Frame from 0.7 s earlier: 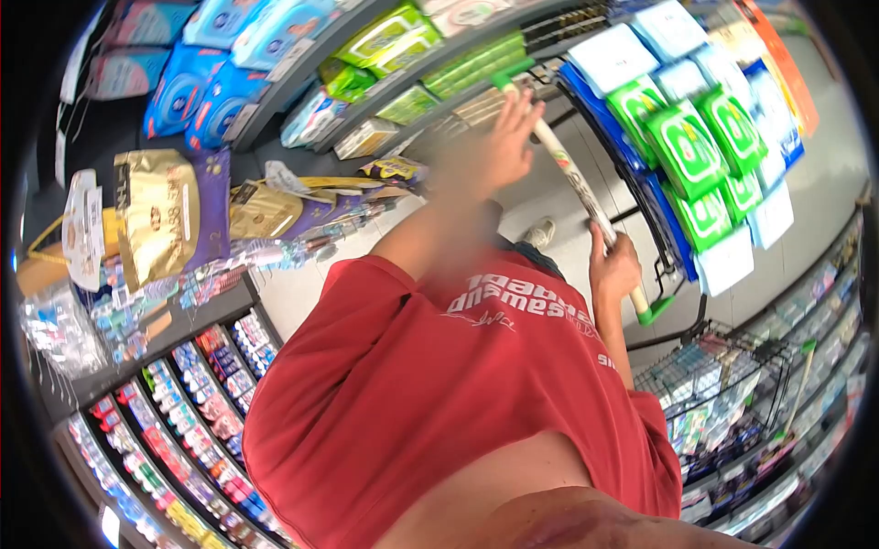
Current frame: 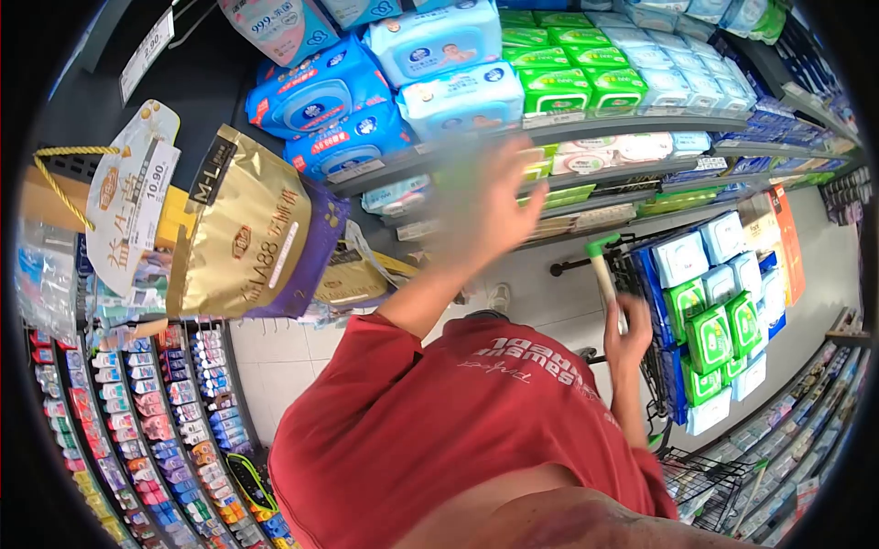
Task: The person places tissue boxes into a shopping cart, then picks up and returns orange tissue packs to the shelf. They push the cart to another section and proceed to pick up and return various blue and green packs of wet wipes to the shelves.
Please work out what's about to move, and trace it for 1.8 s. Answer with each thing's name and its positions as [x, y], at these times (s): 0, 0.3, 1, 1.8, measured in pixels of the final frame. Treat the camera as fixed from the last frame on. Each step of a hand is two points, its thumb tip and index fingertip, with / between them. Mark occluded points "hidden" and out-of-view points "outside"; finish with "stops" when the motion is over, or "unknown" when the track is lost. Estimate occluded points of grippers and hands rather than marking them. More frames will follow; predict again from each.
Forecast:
light blue wet wipes pack: [434, 43] [434, 43] [439, 40] [472, 36]
shopping cart loaded with tissue packs: [683, 323] [653, 298] stops
left hand: [541, 188]/[541, 158] [430, 58]/[405, 32] [423, 46]/[411, 33] [461, 61]/[442, 27]
right hand: [613, 303]/[620, 299] [508, 84]/[530, 47] [461, 53]/[466, 22] [517, 40]/[529, 6]

